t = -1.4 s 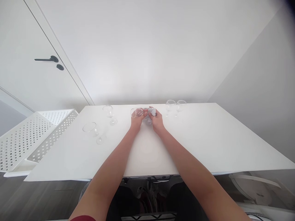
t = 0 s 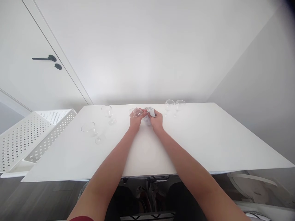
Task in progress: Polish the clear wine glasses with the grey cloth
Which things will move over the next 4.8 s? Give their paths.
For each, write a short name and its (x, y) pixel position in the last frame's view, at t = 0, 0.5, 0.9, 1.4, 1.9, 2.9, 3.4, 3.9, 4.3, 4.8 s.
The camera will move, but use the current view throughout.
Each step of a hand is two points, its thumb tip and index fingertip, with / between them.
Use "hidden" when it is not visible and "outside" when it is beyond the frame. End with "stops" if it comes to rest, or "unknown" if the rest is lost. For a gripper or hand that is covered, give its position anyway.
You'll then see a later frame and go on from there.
grey cloth: (149, 115) (148, 116) (147, 114) (149, 115) (147, 120) (144, 119) (143, 124) (159, 129) (173, 133) (178, 130)
clear wine glass: (138, 113) (137, 112) (137, 112) (138, 112) (137, 111) (138, 108) (144, 112) (150, 114) (178, 110) (180, 112)
left hand: (146, 112)/(142, 112) (145, 111)/(141, 112) (145, 111)/(141, 112) (147, 112)/(141, 113) (145, 111)/(142, 111) (143, 111)/(141, 108) (149, 116)/(147, 113) (152, 120)/(150, 114) (152, 119)/(147, 111) (152, 118)/(148, 113)
right hand: (147, 112)/(147, 112) (148, 111)/(147, 110) (145, 113)/(146, 108) (147, 113)/(148, 113) (147, 109)/(143, 112) (145, 121)/(142, 119) (148, 128)/(147, 128) unknown

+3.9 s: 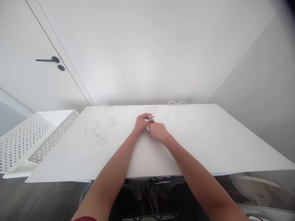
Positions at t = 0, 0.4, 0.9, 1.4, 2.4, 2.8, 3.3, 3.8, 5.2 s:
grey cloth: (162, 130) (175, 134) (180, 131) (180, 134) (99, 138) (151, 118) (151, 122) (148, 119) (147, 116)
clear wine glass: (152, 115) (180, 112) stops
clear wine glass: (94, 133) (94, 133) (94, 133) (94, 133) (95, 130) (143, 107) (141, 111) stops
left hand: (154, 121)/(152, 115) (155, 120)/(149, 112) (154, 119)/(150, 114) (152, 116)/(151, 116) (137, 110)/(139, 113) (144, 113)/(143, 110) (137, 108)/(141, 106) (136, 108)/(140, 107) (141, 108)/(142, 107)

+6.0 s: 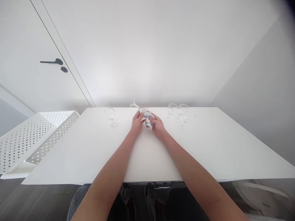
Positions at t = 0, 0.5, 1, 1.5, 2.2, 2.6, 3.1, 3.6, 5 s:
grey cloth: (148, 118) (149, 117) (149, 117) (150, 118) (156, 117) (157, 110) (154, 110) (156, 113) (158, 120)
clear wine glass: (142, 112) (143, 112) (144, 111) (144, 111) (150, 116) (147, 112) (151, 113) (155, 117) (157, 118)
left hand: (144, 112)/(145, 109) (144, 112)/(143, 107) (143, 112)/(144, 109) (145, 113)/(142, 108) (145, 114)/(152, 119) (147, 115)/(147, 109) (150, 116)/(150, 120) (152, 119)/(151, 123) (155, 122)/(151, 123)
right hand: (149, 117)/(146, 112) (150, 117)/(148, 111) (150, 118)/(147, 111) (151, 116)/(147, 111) (157, 112)/(155, 112) (163, 109)/(160, 112) (164, 110)/(158, 113) (163, 110)/(159, 113) (163, 110)/(157, 111)

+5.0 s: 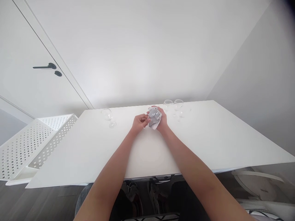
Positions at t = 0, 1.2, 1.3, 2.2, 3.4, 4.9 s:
grey cloth: (154, 117) (155, 116) (155, 115) (148, 111) (148, 114) (153, 113)
clear wine glass: (153, 115) (152, 115) (152, 115) (147, 112) (147, 114) (151, 112)
left hand: (151, 119)/(148, 121) (151, 119)/(148, 120) (151, 118)/(148, 120) (146, 114)/(144, 118) (149, 119)/(146, 121) (149, 115)/(148, 114)
right hand: (158, 106)/(153, 108) (158, 108)/(155, 108) (158, 107)/(155, 108) (146, 113)/(148, 104) (146, 113)/(146, 108) (161, 106)/(148, 107)

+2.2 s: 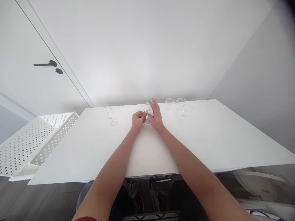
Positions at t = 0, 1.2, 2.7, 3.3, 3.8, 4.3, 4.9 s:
grey cloth: (149, 110) (149, 112) (154, 112) (152, 112) (148, 116) (149, 119) (147, 116)
clear wine glass: (148, 110) (148, 113) (153, 110) (149, 109) (144, 107) (142, 109) (141, 108)
left hand: (148, 113)/(145, 117) (151, 117)/(147, 120) (151, 114)/(149, 112) (151, 115)/(146, 106) (147, 111)/(143, 103) (140, 108)/(144, 106) (141, 108)/(144, 105)
right hand: (148, 111)/(149, 103) (147, 112)/(147, 107) (162, 105)/(150, 106) (156, 105)/(152, 107) (148, 110)/(147, 110) (146, 112)/(144, 116) (147, 111)/(143, 115)

